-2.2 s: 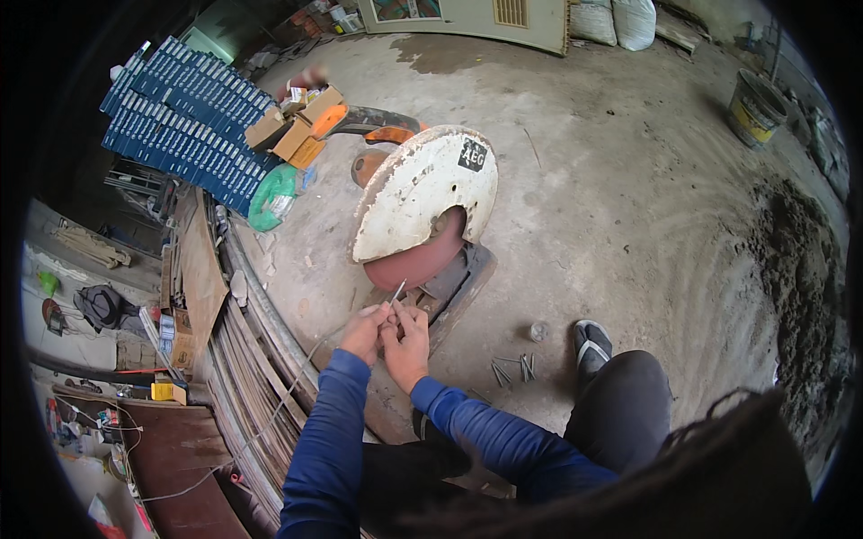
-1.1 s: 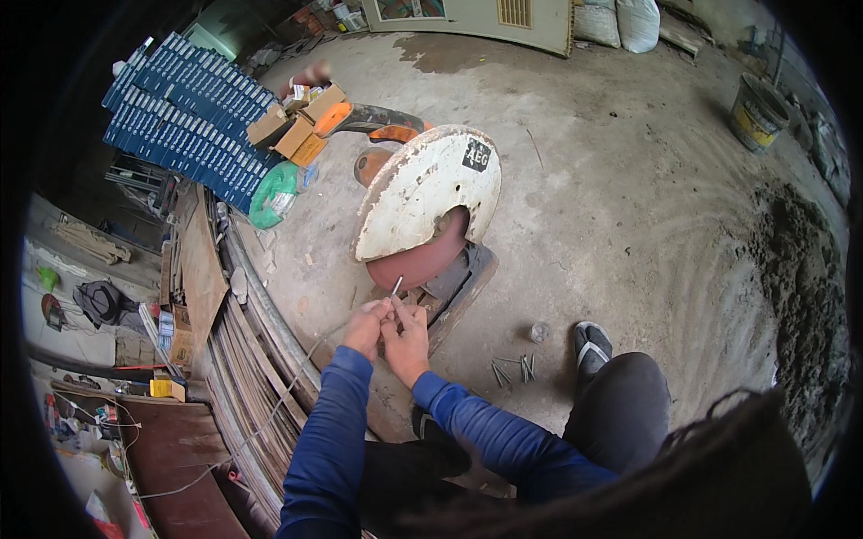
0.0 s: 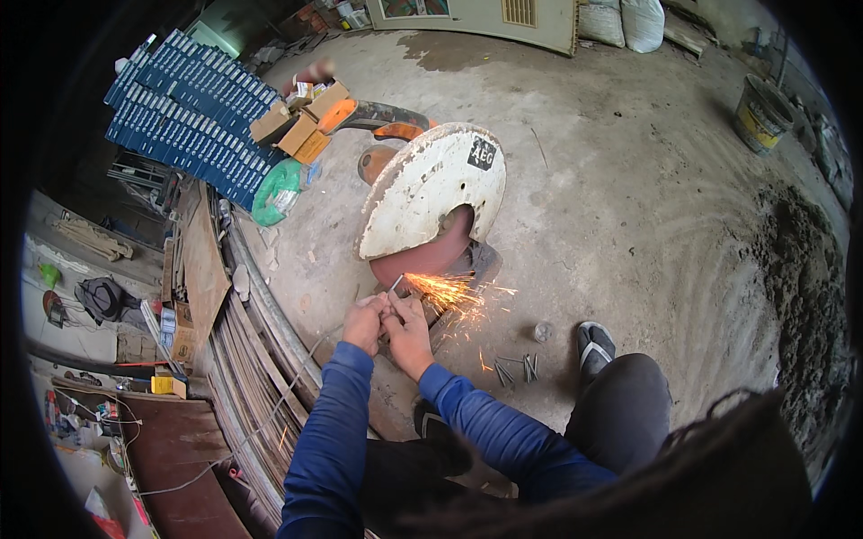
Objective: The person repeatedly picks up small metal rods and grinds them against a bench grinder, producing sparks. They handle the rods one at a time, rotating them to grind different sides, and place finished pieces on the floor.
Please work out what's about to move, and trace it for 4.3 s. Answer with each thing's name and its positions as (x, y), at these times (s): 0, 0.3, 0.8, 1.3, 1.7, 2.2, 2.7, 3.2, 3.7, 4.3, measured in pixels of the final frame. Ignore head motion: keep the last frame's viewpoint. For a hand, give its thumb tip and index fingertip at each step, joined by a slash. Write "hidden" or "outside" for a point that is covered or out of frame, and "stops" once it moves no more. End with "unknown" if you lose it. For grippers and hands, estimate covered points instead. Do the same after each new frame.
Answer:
small metal rod: (394, 286) (396, 289) (414, 291) (515, 299) (514, 291) (513, 278) (511, 261) (485, 270) (449, 272) (433, 278)
left hand: (382, 294)/(387, 302) (386, 298)/(392, 303) (398, 305)/(405, 302) (449, 333)/(447, 319) (446, 345)/(441, 327) (451, 357)/(446, 339) (460, 348)/(456, 336) (460, 342)/(459, 329) (437, 307)/(445, 302) (421, 297)/(437, 294)
right hand: (386, 318)/(389, 292) (390, 318)/(395, 297) (408, 310)/(409, 299) (515, 304)/(521, 307) (557, 320)/(559, 322) (549, 328)/(550, 330) (526, 279)/(523, 278) (497, 283)/(488, 289) (453, 293)/(453, 293) (435, 296)/(438, 294)

